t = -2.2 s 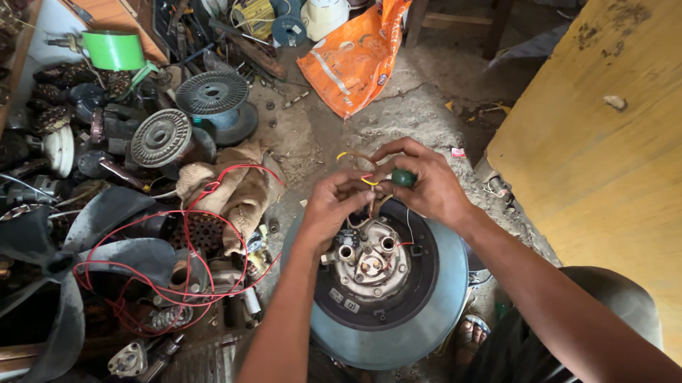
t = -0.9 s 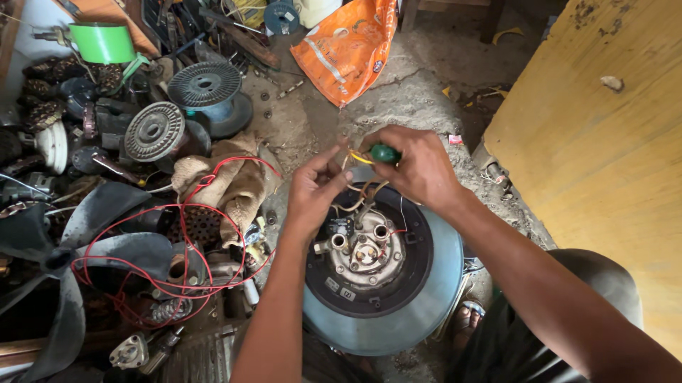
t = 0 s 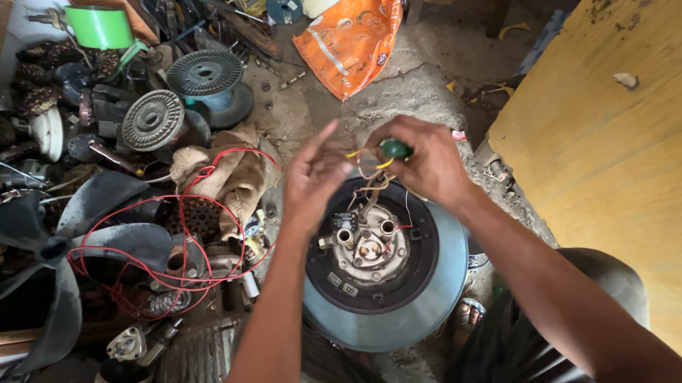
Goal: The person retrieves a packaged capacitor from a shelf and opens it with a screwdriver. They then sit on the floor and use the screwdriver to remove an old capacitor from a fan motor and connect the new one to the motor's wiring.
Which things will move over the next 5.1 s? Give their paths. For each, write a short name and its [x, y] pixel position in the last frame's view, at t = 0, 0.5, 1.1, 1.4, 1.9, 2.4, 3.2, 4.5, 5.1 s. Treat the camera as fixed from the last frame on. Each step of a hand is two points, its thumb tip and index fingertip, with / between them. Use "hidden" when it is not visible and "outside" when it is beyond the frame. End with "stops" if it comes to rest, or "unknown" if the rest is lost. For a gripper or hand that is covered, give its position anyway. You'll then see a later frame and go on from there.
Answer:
green-handled screwdriver: [395, 149] [393, 157] [407, 150] [398, 168] [389, 162] [403, 153] [399, 168] [444, 120] [504, 105]
brown wire with yellow ends: [364, 152] [354, 168] [340, 150] [325, 149] [328, 151] [315, 162] [319, 179] [309, 167] [236, 213]
white wires with red tips: [369, 178] [367, 186] [358, 172] [359, 153] [362, 154] [363, 152] [360, 179] [377, 172] [391, 168]
left hand: [348, 168]/[336, 126] [356, 167]/[355, 140] [333, 150]/[331, 125] [315, 142]/[313, 121] [320, 143]/[322, 120] [308, 141]/[313, 122] [316, 152]/[325, 134] [328, 173]/[344, 166] [287, 190]/[313, 178]
right hand: [380, 164]/[376, 144] [376, 167]/[373, 150] [395, 165]/[383, 150] [390, 183]/[378, 170] [376, 178]/[380, 164] [391, 168]/[388, 160] [388, 191]/[384, 182] [417, 151]/[421, 141] [463, 145]/[466, 131]

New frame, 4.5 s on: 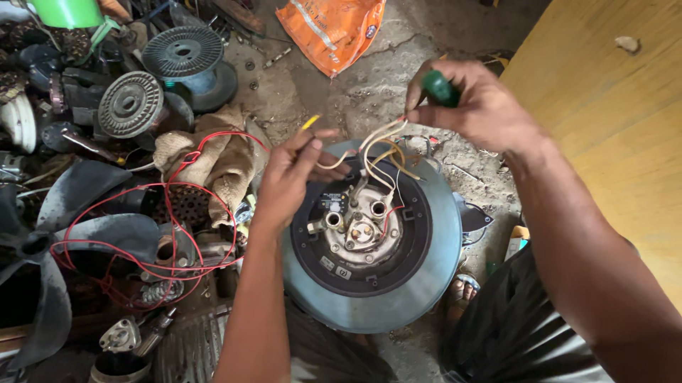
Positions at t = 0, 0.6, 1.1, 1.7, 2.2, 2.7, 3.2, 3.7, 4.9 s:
green-handled screwdriver: [439, 89] [499, 72] [423, 157] [420, 216] [414, 218] [417, 212] [379, 202] [359, 201] [372, 204]
brown wire with yellow ends: [298, 133] [214, 172] [245, 214] [290, 202] [292, 203] [297, 203] [318, 206] [325, 200] [345, 211]
white wires with red tips: [368, 141] [376, 135] [350, 196] [372, 234] [374, 244] [374, 242] [373, 244] [368, 253] [354, 252]
left hand: [317, 141]/[335, 135] [268, 152]/[296, 141] [273, 201]/[291, 193] [317, 202]/[335, 203] [320, 201]/[336, 199] [325, 202]/[340, 200] [336, 209]/[349, 207] [333, 219]/[346, 208] [346, 222]/[342, 198]
right hand: [409, 122]/[413, 111] [453, 114]/[457, 99] [406, 180]/[404, 169] [412, 233]/[414, 217] [408, 235]/[411, 220] [413, 230]/[411, 210] [377, 214]/[361, 196] [354, 215]/[354, 201] [359, 225]/[356, 214]

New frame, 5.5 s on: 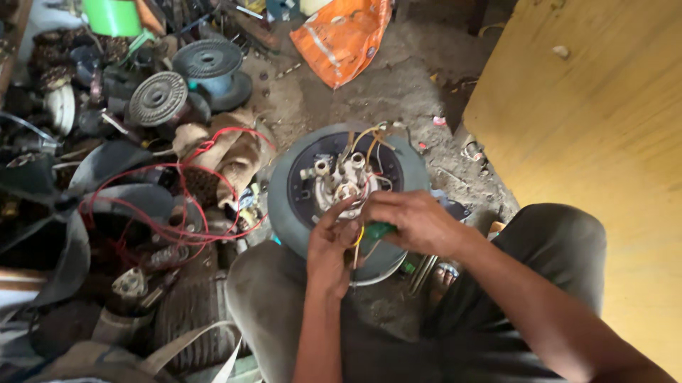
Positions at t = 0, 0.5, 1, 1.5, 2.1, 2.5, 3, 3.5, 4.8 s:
green-handled screwdriver: [378, 230] [380, 231] [387, 210] [388, 206] [411, 204] [407, 225] [414, 203] [415, 225] [416, 232]
brown wire with yellow ends: [358, 238] [365, 241] [377, 257] [379, 255] [382, 260] [383, 262] [390, 262] [389, 262] [388, 271]
white wires with red tips: [358, 255] [361, 262] [368, 238] [371, 234] [384, 236] [387, 241] [394, 238] [394, 243] [393, 249]
left hand: [357, 224]/[354, 202] [359, 232]/[355, 204] [363, 231]/[346, 193] [367, 232]/[346, 194] [374, 227]/[335, 187] [377, 228]/[346, 184] [383, 230]/[360, 189] [382, 228]/[352, 182] [382, 235]/[349, 187]
right hand: [381, 237]/[365, 220] [379, 241]/[366, 223] [376, 229]/[378, 216] [375, 228]/[383, 217] [390, 222]/[383, 208] [406, 232]/[395, 218] [395, 225]/[394, 226] [410, 236]/[397, 220] [406, 239]/[396, 227]

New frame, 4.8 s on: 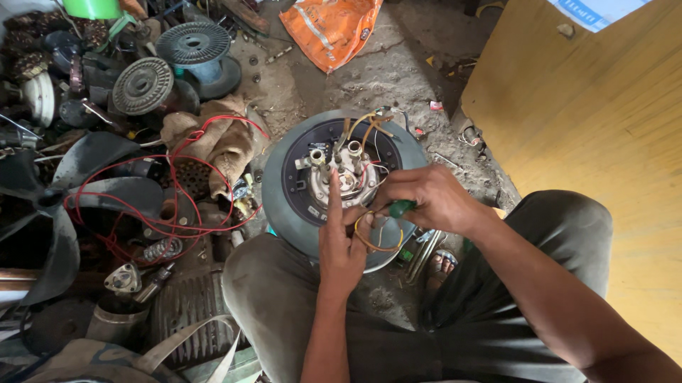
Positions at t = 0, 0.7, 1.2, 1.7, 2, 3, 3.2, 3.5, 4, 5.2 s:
green-handled screwdriver: [401, 207] [398, 209] [397, 211] [396, 118] [386, 119] [381, 188] [380, 184] [378, 182] [382, 179] [378, 173]
brown wire with yellow ends: [376, 249] [381, 243] [385, 243] [370, 232] [367, 241] [374, 232] [372, 228] [373, 227] [375, 225] [369, 208]
white wires with red tips: [379, 227] [383, 231] [383, 229] [385, 205] [380, 204] [376, 207] [373, 207] [376, 207] [379, 208] [382, 228]
left hand: [368, 215]/[330, 169] [371, 221]/[360, 188] [372, 226]/[374, 224] [352, 220]/[367, 224] [352, 219]/[364, 210] [361, 205]/[369, 201] [358, 201]/[368, 196] [358, 199]/[371, 198] [358, 197]/[371, 198] [356, 224]/[359, 215]
right hand: [391, 216]/[380, 205] [400, 220]/[381, 209] [395, 224]/[380, 215] [389, 135]/[379, 119] [380, 135]/[374, 123] [370, 205]/[373, 195] [366, 204]/[368, 189] [363, 205]/[369, 190] [368, 195]/[373, 194] [362, 188]/[356, 177]

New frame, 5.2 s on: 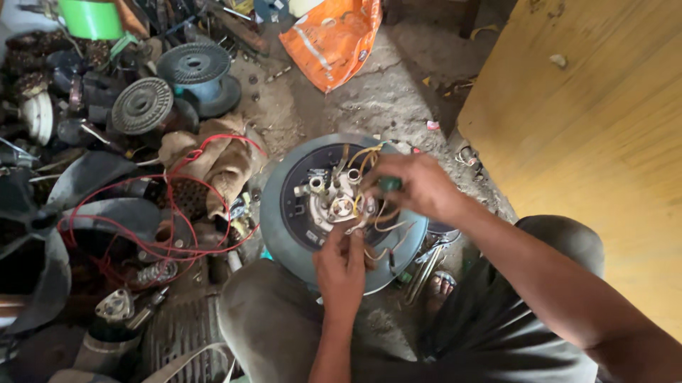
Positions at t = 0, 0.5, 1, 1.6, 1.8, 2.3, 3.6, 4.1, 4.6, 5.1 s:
green-handled screwdriver: [389, 184] [417, 138] [415, 133] [388, 156] [404, 131] [421, 119] [425, 128] [431, 129] [443, 125] [455, 147]
brown wire with yellow ends: [375, 218] [392, 170] [384, 140] [374, 143] [382, 133] [381, 109] [384, 132] [390, 136] [411, 150] [435, 151]
white wires with red tips: [390, 245] [382, 246] [406, 248] stops
left hand: [359, 232]/[363, 222] [339, 237]/[333, 220] [339, 243]/[330, 224] [340, 237]/[326, 215] [336, 222]/[323, 196] [377, 148]/[376, 113] [392, 161]/[389, 153] [395, 154]/[393, 153] [391, 159]/[392, 163] [376, 175]/[380, 176]
right hand: [370, 197]/[366, 186] [391, 144]/[394, 135] [399, 143]/[401, 135] [381, 164]/[378, 151] [385, 141]/[388, 131] [391, 129]/[396, 121] [399, 148]/[398, 139] [400, 145]/[404, 143] [415, 136]/[410, 135] [441, 163]/[438, 152]

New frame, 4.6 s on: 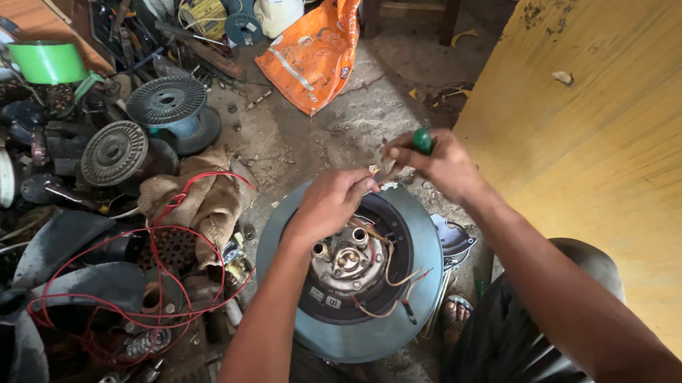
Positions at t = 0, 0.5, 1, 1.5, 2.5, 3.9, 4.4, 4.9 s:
green-handled screwdriver: [422, 143] [437, 163] [429, 252] [424, 257] [425, 274] hidden hidden hidden
brown wire with yellow ends: [392, 170] [416, 169] hidden hidden [431, 293] hidden hidden hidden
left hand: [371, 182]/[373, 186] [357, 200]/[362, 200] [361, 203]/[362, 201] [357, 213]/[357, 211] [357, 222]/[356, 220] unknown
right hand: [394, 156]/[389, 155] [424, 181]/[420, 169] [437, 269]/[431, 263] [437, 272]/[426, 270] [440, 286]/[441, 284] outside outside outside

